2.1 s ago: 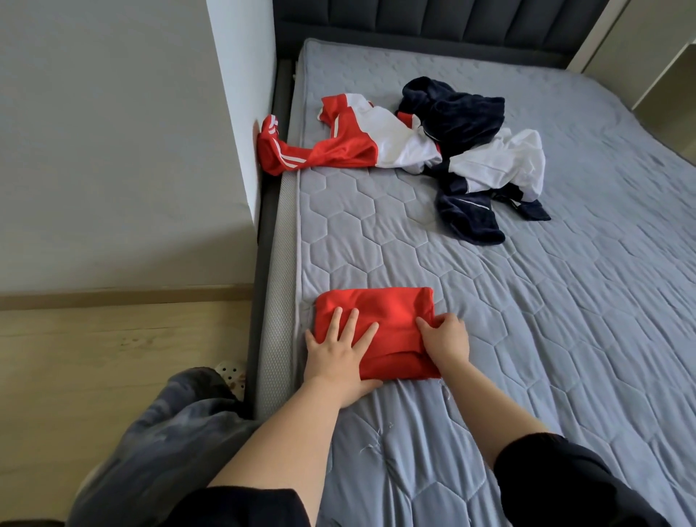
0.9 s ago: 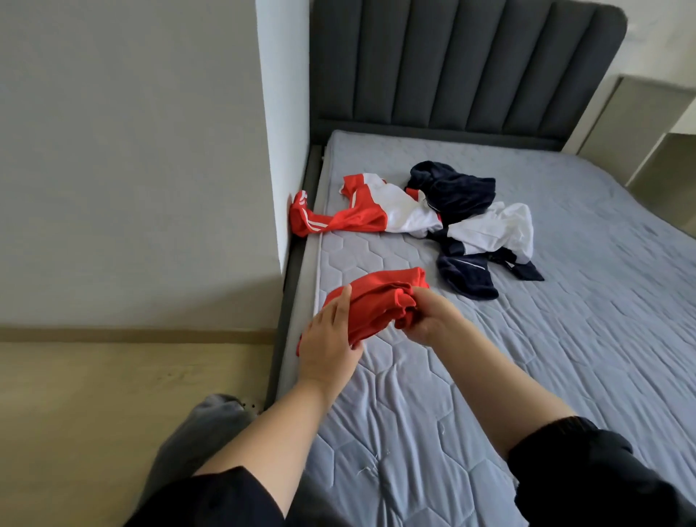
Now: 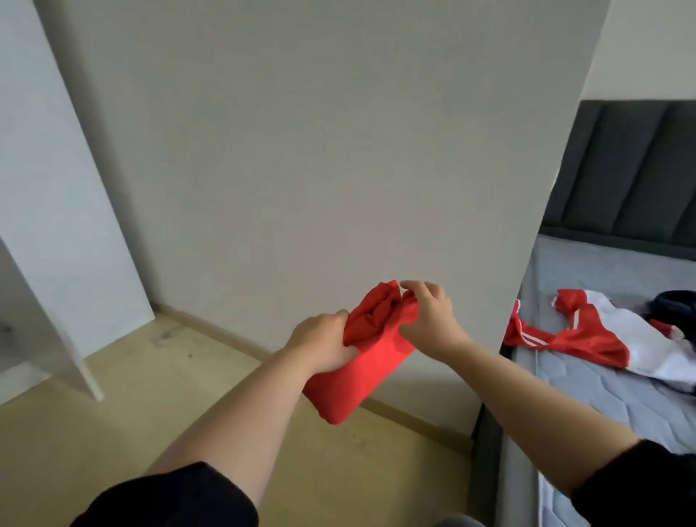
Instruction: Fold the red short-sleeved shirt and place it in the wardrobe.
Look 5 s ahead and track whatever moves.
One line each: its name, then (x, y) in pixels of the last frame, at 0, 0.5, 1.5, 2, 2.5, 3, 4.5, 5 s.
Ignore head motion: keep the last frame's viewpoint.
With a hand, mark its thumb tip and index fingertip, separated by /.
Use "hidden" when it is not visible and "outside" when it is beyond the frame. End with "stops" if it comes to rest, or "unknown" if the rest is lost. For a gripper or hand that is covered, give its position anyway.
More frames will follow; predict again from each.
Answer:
folded red shirt: (367, 350) (273, 273) outside outside outside outside hidden hidden
left hand: (352, 345)/(346, 327) (269, 279)/(268, 270) outside outside unknown
right hand: (408, 323)/(401, 283) (292, 278)/(294, 270) outside outside outside outside outside outside

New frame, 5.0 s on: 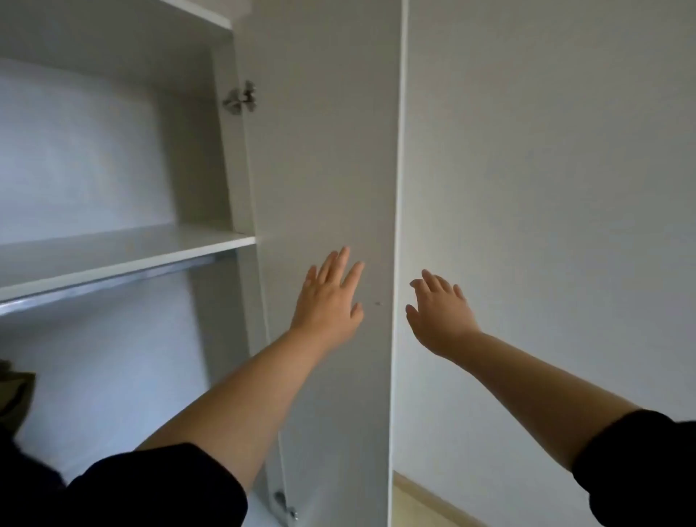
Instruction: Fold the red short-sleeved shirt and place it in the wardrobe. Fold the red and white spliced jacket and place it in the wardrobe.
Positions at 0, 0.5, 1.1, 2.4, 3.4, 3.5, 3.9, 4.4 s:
left hand: (358, 298)/(356, 255) outside outside outside outside outside outside outside
right hand: (407, 299)/(412, 278) outside outside outside outside outside outside outside

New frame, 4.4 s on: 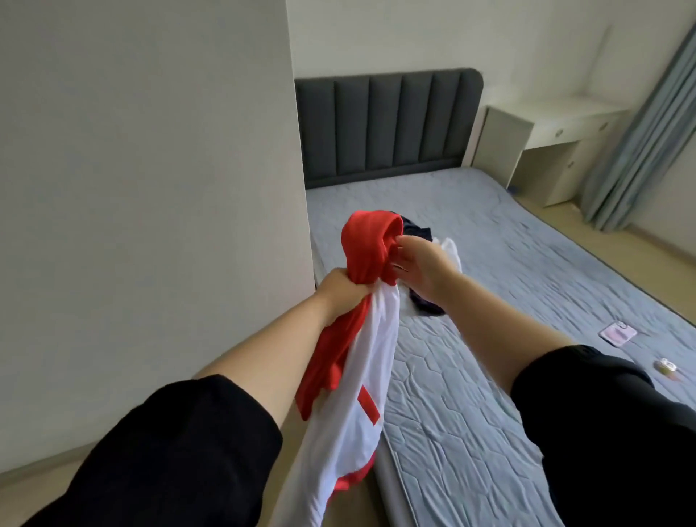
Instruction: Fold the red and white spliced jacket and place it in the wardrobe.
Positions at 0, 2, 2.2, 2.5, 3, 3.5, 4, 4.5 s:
red and white jacket: (357, 348) hidden (679, 343) outside (693, 418) (693, 385) (684, 410) (658, 425)

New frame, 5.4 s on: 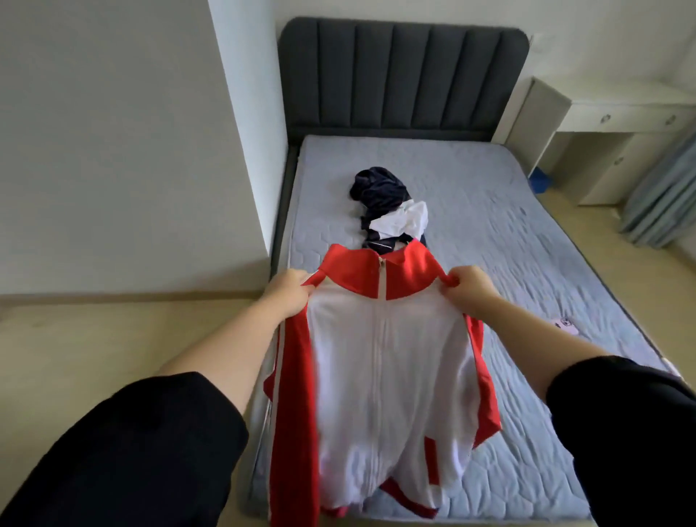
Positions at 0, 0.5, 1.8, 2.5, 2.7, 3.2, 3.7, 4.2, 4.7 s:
red and white jacket: (378, 386) (380, 417) (378, 406) (372, 408) (369, 415) (374, 418) (374, 404) stops
left hand: (311, 289)/(312, 295) (338, 361)/(339, 362) (308, 398)/(313, 382) (326, 427)/(321, 410) (333, 439)/(334, 420) (396, 447)/(395, 432) (416, 399)/(412, 378) (418, 399)/(409, 378) (418, 407)/(415, 382)
right hand: (441, 285)/(448, 295) (413, 363)/(414, 364) (356, 420)/(359, 396) (355, 424)/(361, 403) (363, 436)/(365, 417) (439, 425)/(436, 424) (425, 400)/(429, 411) (434, 416)/(436, 425) (506, 388)/(535, 380)

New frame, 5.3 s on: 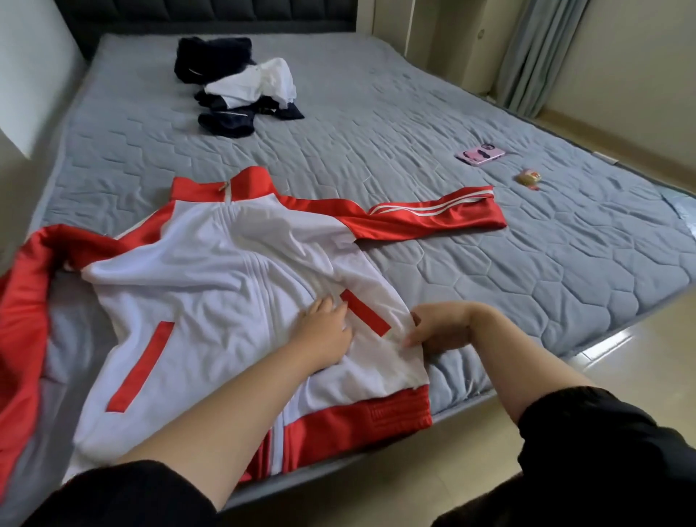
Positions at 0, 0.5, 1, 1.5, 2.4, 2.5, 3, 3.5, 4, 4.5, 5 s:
red and white jacket: (248, 310) (247, 316) (238, 316) (243, 321) (236, 325) (233, 345) (254, 322) (252, 320) (264, 298) (259, 285) (259, 268)
left hand: (349, 321)/(342, 299) (365, 387)/(370, 341) (339, 368)/(331, 377) (296, 399)/(256, 402) (148, 455)/(155, 457) (165, 495)/(151, 505) (236, 391)/(239, 351) (185, 318)/(170, 285) (269, 240)/(250, 221) (275, 233)/(267, 217) (197, 208)/(183, 215)
right hand: (395, 348)/(382, 344) (393, 307)/(389, 302) (355, 319)/(344, 321) (337, 349)/(324, 354) (363, 374)/(352, 383) (348, 424)/(362, 427) (286, 341)/(294, 317) (273, 300)/(282, 268) (322, 200)/(334, 198) (327, 196)/(329, 192) (271, 190)/(281, 193)

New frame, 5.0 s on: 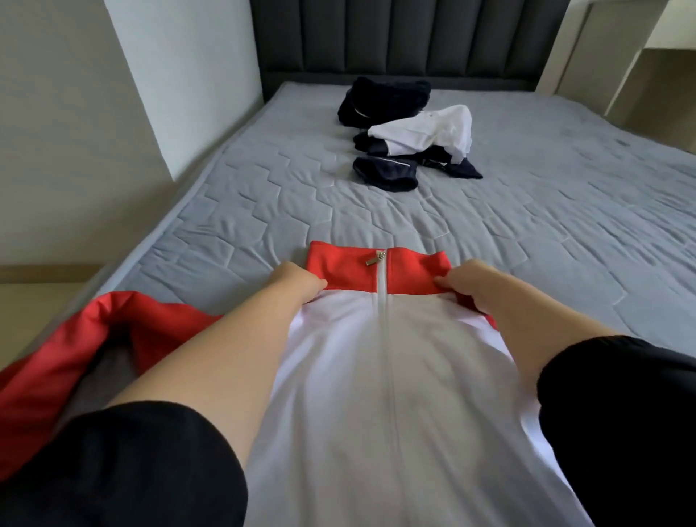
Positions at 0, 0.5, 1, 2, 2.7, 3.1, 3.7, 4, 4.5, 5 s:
red and white jacket: (386, 402) (389, 373) (378, 404) (406, 450) (409, 465) outside outside outside outside outside
left hand: (323, 284)/(302, 287) (326, 247)/(313, 243) (439, 347)/(420, 304) (548, 417)/(515, 355) (546, 418)/(543, 369) (493, 460)/(505, 473) outside outside outside outside
right hand: (433, 279)/(444, 285) (431, 250)/(432, 253) (426, 254)/(428, 264) (656, 361)/(640, 348) outside outside outside outside (578, 511)/outside (575, 519)/outside

